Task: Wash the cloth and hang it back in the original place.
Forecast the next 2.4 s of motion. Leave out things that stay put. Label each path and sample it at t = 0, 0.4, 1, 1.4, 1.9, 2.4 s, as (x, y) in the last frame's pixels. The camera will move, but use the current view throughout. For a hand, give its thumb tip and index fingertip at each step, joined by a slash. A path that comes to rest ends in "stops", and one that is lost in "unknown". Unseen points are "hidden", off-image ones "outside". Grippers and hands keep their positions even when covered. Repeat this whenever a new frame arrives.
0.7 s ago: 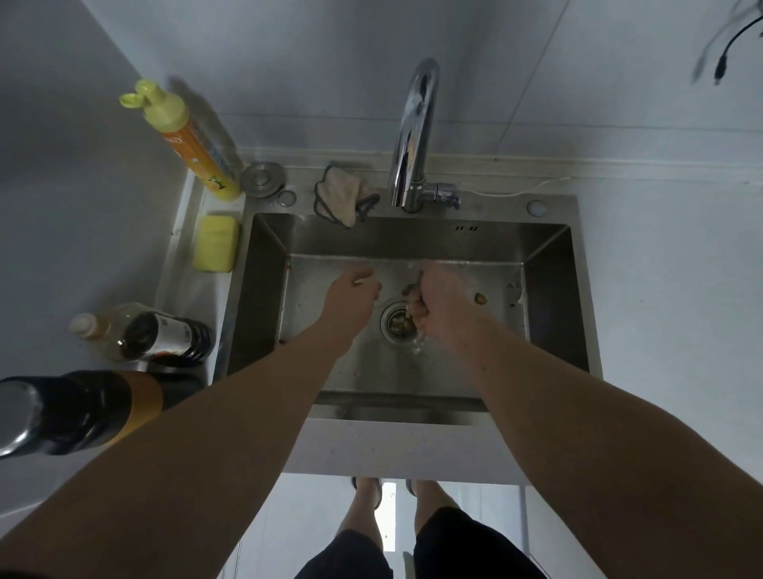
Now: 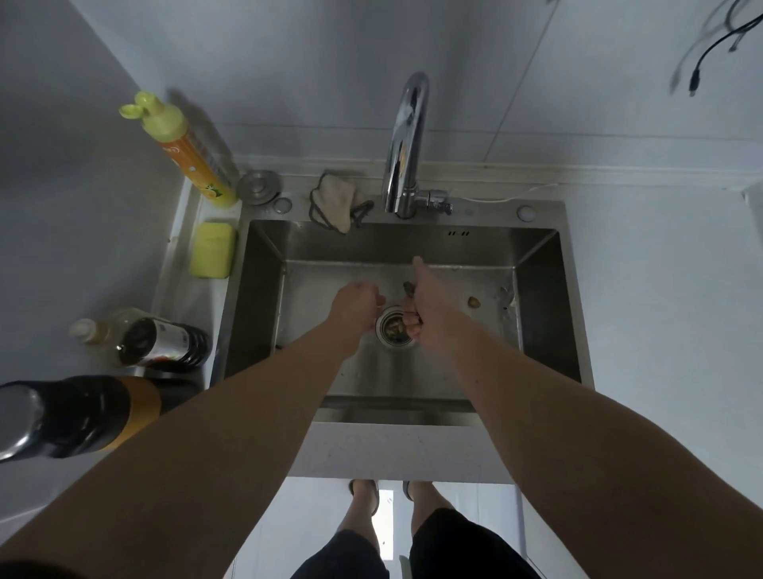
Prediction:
grey-green cloth: (410, 293) (405, 297) (479, 282) (553, 258) (580, 182) (743, 79)
left hand: (371, 290)/(382, 294) (387, 293)/(398, 290) (476, 257)/(468, 251) (563, 189)/(561, 186) (711, 50)/(714, 59) outside
right hand: (414, 263)/(413, 297) (411, 284)/(401, 292) (478, 246)/(457, 256) (567, 219)/(555, 195) (737, 44)/(732, 39) outside

